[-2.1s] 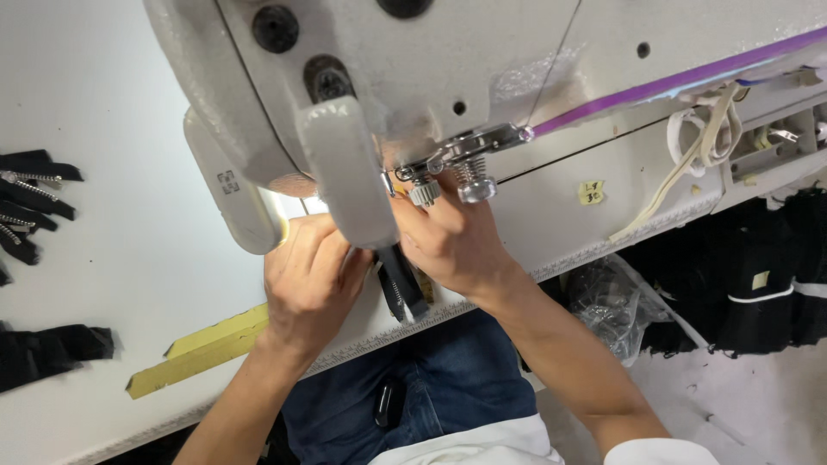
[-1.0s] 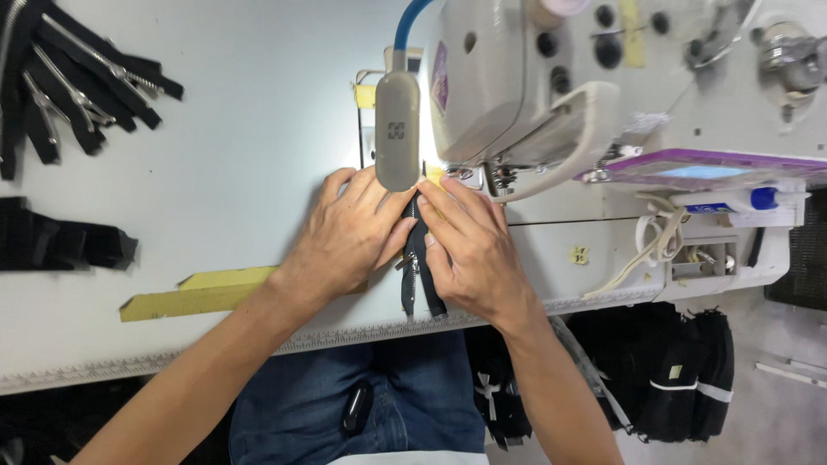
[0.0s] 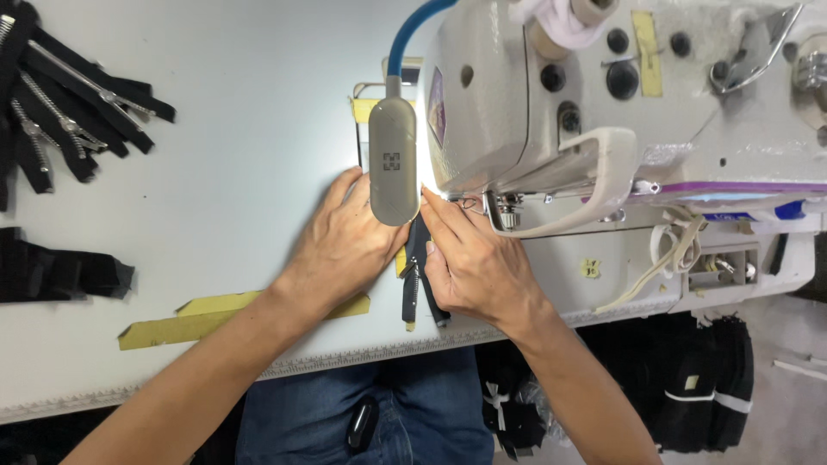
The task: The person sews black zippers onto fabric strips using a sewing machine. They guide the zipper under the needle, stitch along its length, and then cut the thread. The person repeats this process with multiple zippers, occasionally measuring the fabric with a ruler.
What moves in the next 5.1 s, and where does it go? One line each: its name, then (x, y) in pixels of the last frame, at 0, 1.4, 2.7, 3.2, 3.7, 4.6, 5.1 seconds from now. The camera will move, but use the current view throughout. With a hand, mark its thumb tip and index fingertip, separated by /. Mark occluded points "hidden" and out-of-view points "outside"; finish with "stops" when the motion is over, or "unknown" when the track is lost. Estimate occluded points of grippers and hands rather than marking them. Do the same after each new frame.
black zipper with metal teeth: (419, 236) (422, 222) (417, 236) (421, 231) (425, 226) (426, 222) (421, 212)
left hand: (415, 216)/(402, 199) (415, 258)/(432, 242) (409, 227)/(409, 209) (413, 226)/(413, 208) (410, 227)/(423, 200) (415, 223)/(426, 194) (410, 209)/(412, 183)
right hand: (427, 238)/(415, 198) (422, 282)/(433, 261) (440, 235)/(415, 221) (443, 233)/(419, 221) (452, 237)/(428, 225) (455, 246)/(430, 222) (447, 224)/(426, 208)

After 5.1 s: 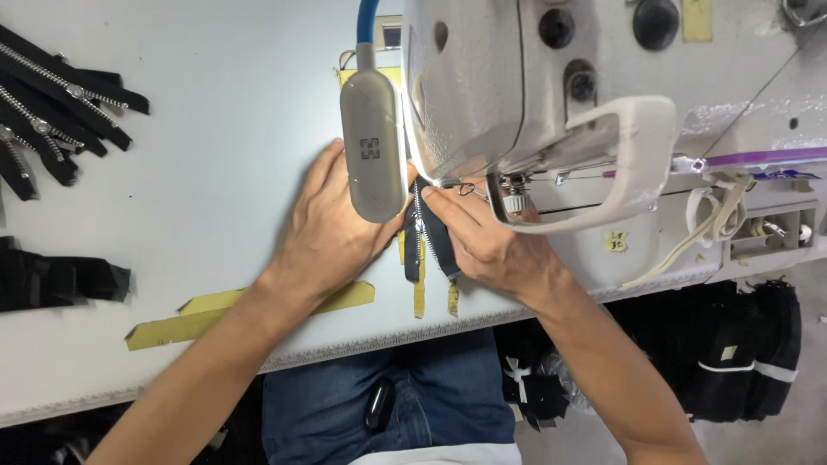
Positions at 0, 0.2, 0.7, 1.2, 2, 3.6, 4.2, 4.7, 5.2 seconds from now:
black zipper with metal teeth: (420, 194) (420, 189) (420, 189) (422, 206) (423, 205) (410, 204) (409, 180) (424, 198) (427, 174)
left hand: (407, 192)/(409, 163) (412, 201)/(399, 179) (415, 195)/(414, 160) (412, 189)/(399, 188) (410, 242)/(415, 219) (390, 173)/(397, 181) unknown
right hand: (450, 205)/(427, 189) (450, 200)/(423, 187) (455, 204)/(427, 188) (451, 196)/(421, 177) (426, 264)/(430, 245) (408, 280)/(409, 262) (412, 280)/(417, 256) (427, 274)/(427, 255) (429, 240)/(421, 210)

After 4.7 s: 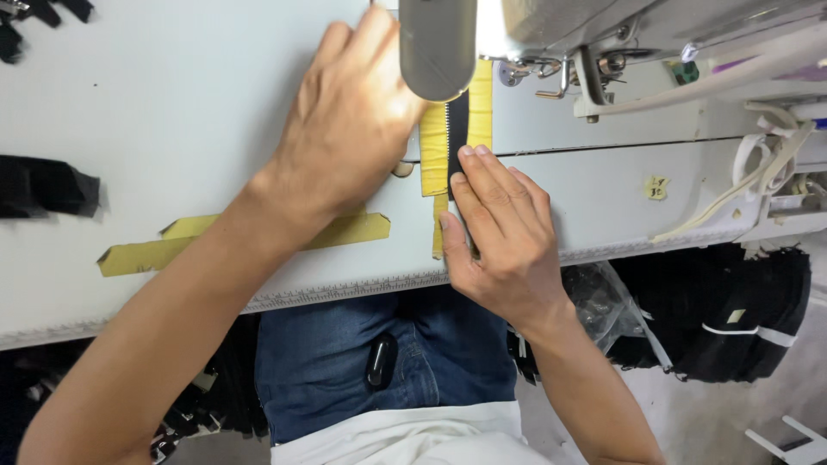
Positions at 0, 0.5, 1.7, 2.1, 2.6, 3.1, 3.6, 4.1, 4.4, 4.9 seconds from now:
black zipper with metal teeth: (457, 114) (463, 84) (390, 26) (461, 96) (457, 78) (459, 75) (459, 74) (377, 9) (381, 7) (374, 27)
left hand: (413, 69)/(414, 82) (411, 94)/(414, 107) (416, 97)/(431, 84) (435, 163)/(456, 126) (431, 175)/(461, 139) (440, 151)/(455, 132) (450, 141)/(458, 122) (434, 128)/(448, 106) (419, 123)/(460, 98) (411, 127)/(457, 103)
right hand: (452, 206)/(454, 184) (458, 166)/(453, 129) (453, 142)/(452, 100) (483, 165)/(480, 123) (483, 156)/(462, 118) (485, 153)/(465, 114) (487, 154)/(461, 108) (489, 140)/(465, 86) (511, 139)/(475, 89) (508, 154)/(460, 110)

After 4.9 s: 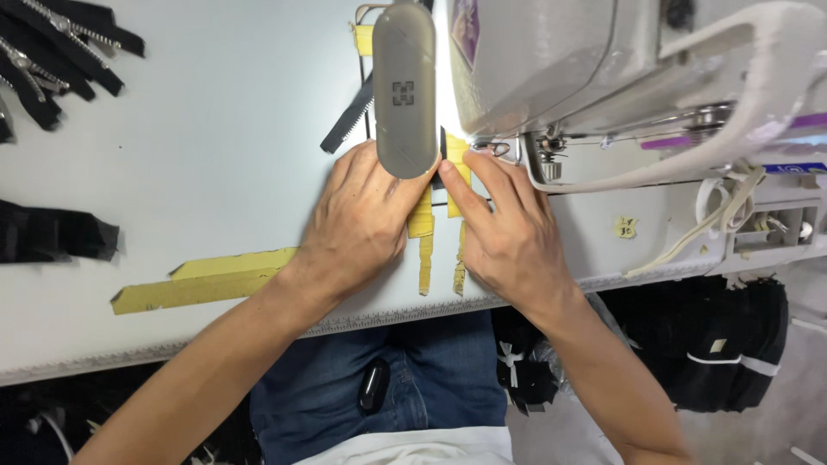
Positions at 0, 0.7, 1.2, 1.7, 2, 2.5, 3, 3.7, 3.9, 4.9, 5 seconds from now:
black zipper with metal teeth: (366, 97) (371, 54) (371, 56) (369, 62) (371, 58) (369, 52) (355, 54) (360, 46) (357, 42) (306, 18) (301, 16)
left hand: (399, 179)/(440, 158) (411, 169)/(429, 156) (411, 177)/(432, 158) (403, 174)/(422, 159) (403, 172)/(422, 155) (392, 174)/(426, 144) (393, 165)/(419, 137) stops
right hand: (487, 199)/(443, 163) (479, 181)/(434, 156) (477, 192)/(439, 161) (469, 185)/(442, 161) (465, 189)/(445, 170) (460, 184)/(437, 152) (462, 181)/(442, 147) (464, 192)/(442, 148) (463, 191)/(445, 152) (466, 196)/(461, 154) (456, 200)/(453, 161)

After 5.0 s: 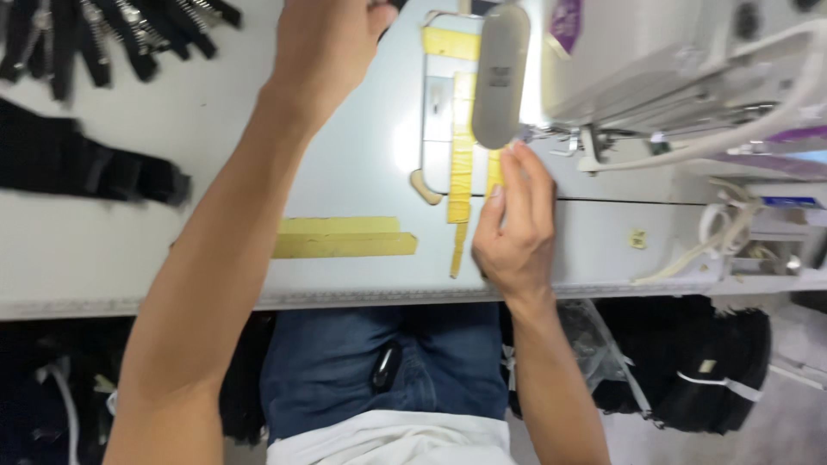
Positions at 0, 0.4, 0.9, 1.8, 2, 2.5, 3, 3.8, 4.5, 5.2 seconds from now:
black zipper with metal teeth: (392, 8) (367, 58) (363, 164) (424, 274) (428, 262) (448, 260) (436, 260) (446, 264) (461, 249) (477, 197)
left hand: (364, 35)/(358, 23) (208, 156)/(214, 128) (246, 201)/(262, 174) (396, 204)/(377, 191) (409, 181)/(390, 189) (408, 185)/(421, 190) (431, 191)/(439, 199) (447, 196)/(456, 204) (422, 189)/(422, 184) (20, 170)/outside
right hand: (506, 187)/(507, 151) (445, 167)/(425, 146) (389, 147)/(396, 137) (442, 282)/(459, 263) (442, 284)/(459, 265) (464, 277)/(479, 257) (494, 220)/(502, 199) (464, 183)/(457, 193) (503, 215)/(501, 212) (472, 216)/(470, 199)

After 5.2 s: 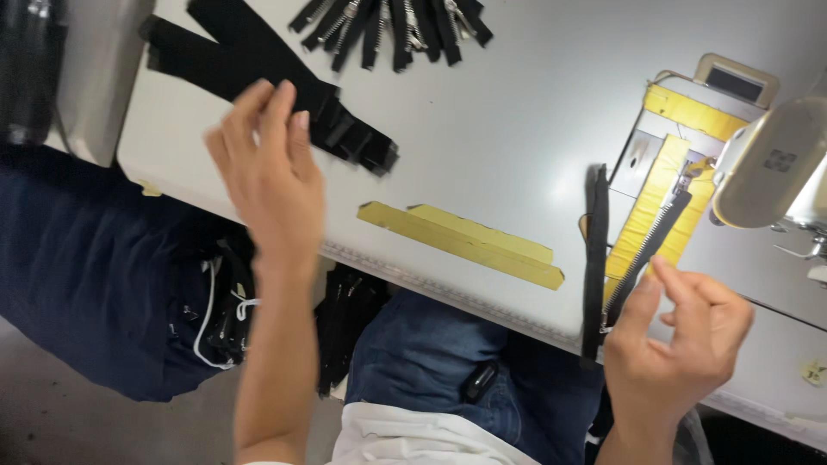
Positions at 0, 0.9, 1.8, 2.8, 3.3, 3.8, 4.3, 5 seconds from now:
black fabric strip: hidden (391, 230) (468, 254) (463, 248) (458, 247) (460, 255) (454, 252) (470, 273)
left hand: (315, 120)/(309, 91) (415, 273)/(434, 258) (419, 250)/(433, 242) (414, 222)/(390, 226) (416, 228)/(380, 216) (438, 275)/(443, 244) (425, 275)/(413, 235) (526, 288)/(519, 271)
right hand: (648, 277)/(654, 260) (466, 299)/(481, 249) (553, 290)/(536, 281) (545, 273)/(558, 292) (552, 278)/(541, 272) (512, 311)/(490, 268) (535, 315)/(522, 280) (546, 335)/(541, 297)

